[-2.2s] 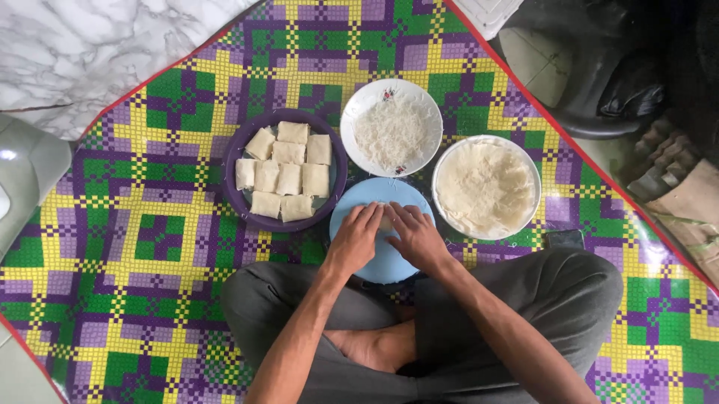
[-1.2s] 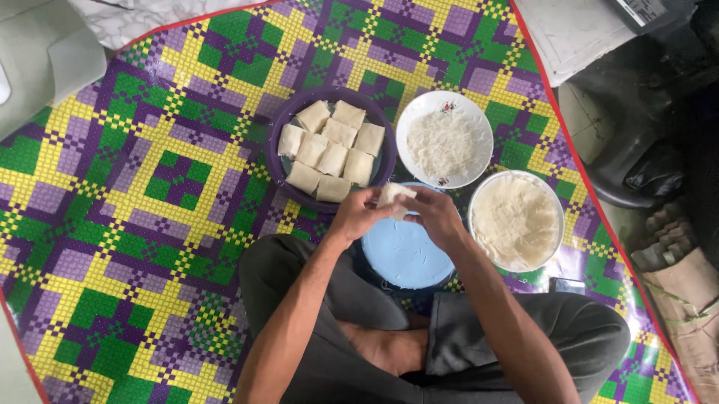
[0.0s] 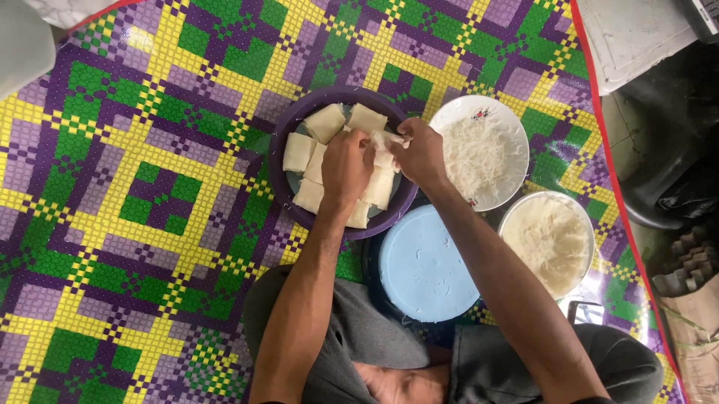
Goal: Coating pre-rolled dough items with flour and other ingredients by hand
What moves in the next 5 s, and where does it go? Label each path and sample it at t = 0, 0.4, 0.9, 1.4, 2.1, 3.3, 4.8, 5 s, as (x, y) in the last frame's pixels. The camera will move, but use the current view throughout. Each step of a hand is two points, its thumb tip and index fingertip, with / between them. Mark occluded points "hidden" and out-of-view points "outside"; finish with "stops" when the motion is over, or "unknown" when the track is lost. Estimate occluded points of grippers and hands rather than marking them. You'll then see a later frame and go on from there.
folded dough roll: (384, 146) (385, 150) (390, 150) (395, 156) stops
left hand: (374, 150)/(368, 141) (367, 150)/(371, 146) (385, 154)/(371, 161) (464, 254)/(461, 247) (515, 190)/(506, 180) (482, 170)/(486, 184) (481, 174)/(491, 177) (493, 195)/(487, 186)
right hand: (392, 145)/(399, 130) (405, 139)/(403, 130) (401, 161)/(399, 153) (478, 239)/(464, 229) (591, 209)/(516, 184) (525, 235)/(498, 243) (495, 224)/(495, 193) (497, 226)/(500, 188)

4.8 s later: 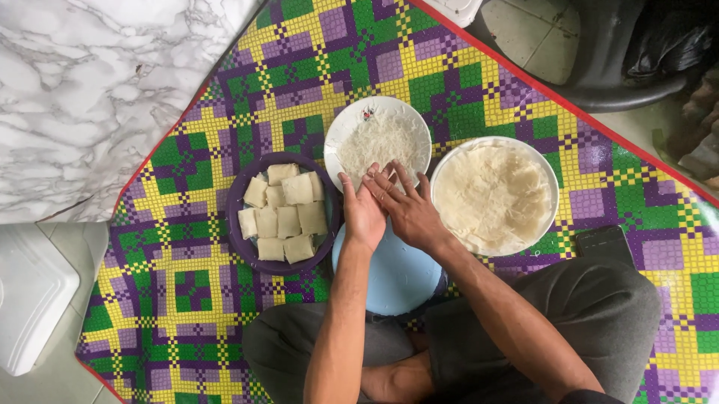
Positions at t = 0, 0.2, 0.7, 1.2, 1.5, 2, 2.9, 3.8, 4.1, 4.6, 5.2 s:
left hand: (338, 175)/(379, 162) (346, 188)/(374, 173) (383, 179)/(380, 160) (384, 176)/(375, 165) (362, 167)/(373, 178) (386, 169)/(369, 157) (341, 187)/(395, 175) (317, 211)/(344, 182) (330, 218)/(350, 184) (299, 227)/(326, 188) (327, 219)/(321, 188)
right hand: (390, 204)/(367, 180) (398, 202)/(371, 173) (390, 212)/(380, 169) (406, 193)/(379, 178) (401, 191)/(366, 185) (388, 198)/(379, 204) (378, 184)/(381, 178) (371, 207)/(371, 195) (371, 196)/(368, 196) (361, 216)/(353, 205) (376, 194)/(372, 202)

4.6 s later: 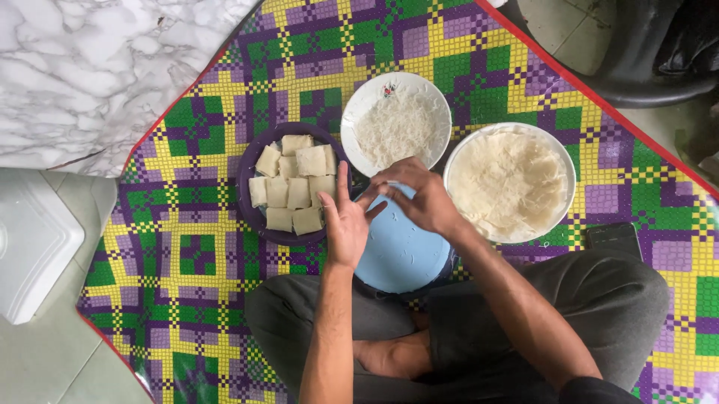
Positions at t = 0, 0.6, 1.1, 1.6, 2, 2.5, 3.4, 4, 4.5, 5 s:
left hand: (315, 195)/(344, 160) (345, 190)/(339, 160) (350, 192)/(369, 172) (424, 171)/(414, 133) (380, 143)/(377, 126) (366, 148)/(367, 125) (394, 160)/(379, 130) (386, 159)/(378, 126) (400, 163)/(381, 128) (422, 204)/(409, 160)
right hand: (379, 190)/(371, 178) (395, 170)/(389, 179) (399, 153)/(398, 152) (417, 126)/(379, 130) (422, 122)/(385, 122) (387, 159)/(384, 129) (416, 151)/(391, 127) (408, 174)/(386, 182) (399, 150)/(392, 130) (404, 141)/(397, 164)

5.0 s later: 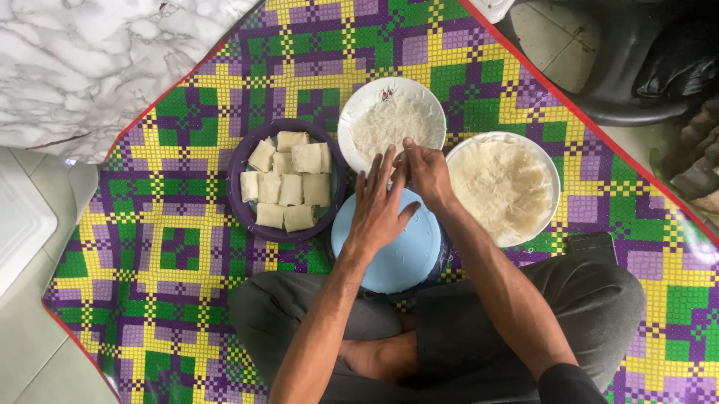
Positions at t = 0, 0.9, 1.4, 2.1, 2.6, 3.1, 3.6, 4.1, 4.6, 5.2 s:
thin round dough wrapper: hidden hidden hidden (490, 188) (487, 191) (489, 186) (441, 179) (376, 240) (381, 244) (376, 238)
left hand: (418, 204)/(409, 159) (377, 179)/(373, 178) (359, 248)/(365, 240) (351, 253)/(352, 245) (375, 251)/(374, 240) (469, 204)/(464, 164) (397, 180)/(397, 167) (358, 284)/(356, 283) (364, 284)/(359, 280) (357, 278)/(354, 278)
right hand: (404, 141)/(395, 163) (400, 155)/(402, 164) (450, 193)/(444, 178) (464, 211)/(467, 208) (522, 176)/(521, 175) (526, 185)/(521, 182) (489, 178)/(484, 178) (414, 265)/(414, 261) (419, 252)/(426, 233) (407, 233)/(416, 228)

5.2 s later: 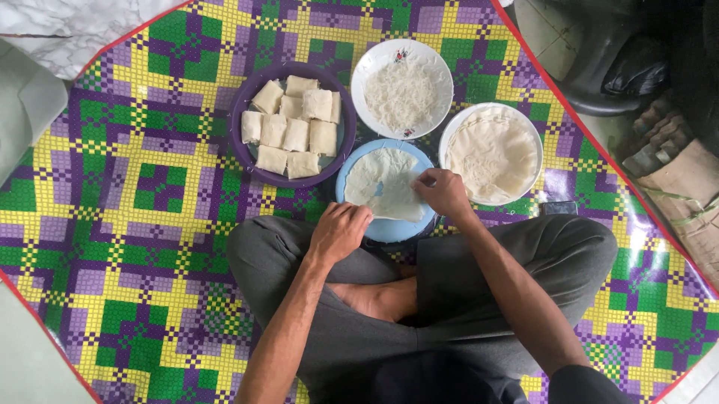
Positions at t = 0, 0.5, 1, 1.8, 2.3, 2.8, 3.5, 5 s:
left hand: (370, 218)/(366, 218) (374, 215)/(369, 216) (382, 222)/(381, 220) (358, 209)/(343, 189) (378, 216)/(366, 194) (371, 195)/(379, 182) (379, 193)/(379, 190) (391, 130)/(391, 126)
right hand: (413, 185)/(419, 183) (410, 187)/(417, 182) (416, 173)/(417, 154) (414, 205)/(411, 191) (414, 206)/(409, 192) (413, 203)/(409, 194) (399, 203)/(396, 191) (412, 122)/(409, 113)

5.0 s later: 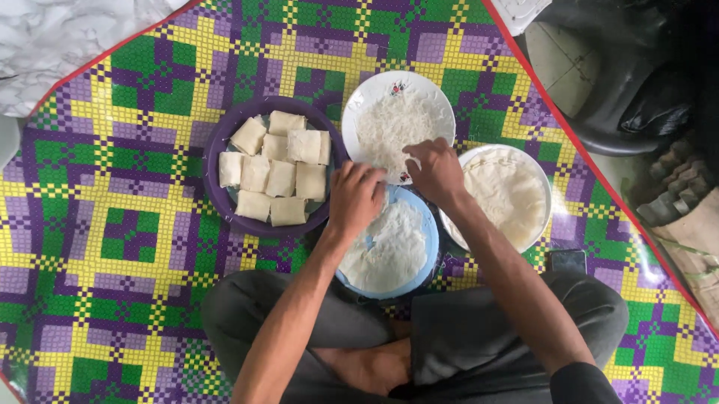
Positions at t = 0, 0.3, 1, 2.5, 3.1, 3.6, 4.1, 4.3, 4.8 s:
left hand: (383, 179)/(383, 175) (381, 148)/(375, 137) (391, 134)/(391, 131) (359, 261)/(370, 256) (357, 260)/(370, 248) (368, 261)/(378, 247) (358, 260)/(372, 245) (346, 261)/(361, 236) (349, 263)/(361, 234)
right hand: (408, 161)/(405, 151) (388, 150)/(387, 133) (394, 133)/(395, 126) (386, 265)/(383, 260) (395, 265)/(383, 260) stops

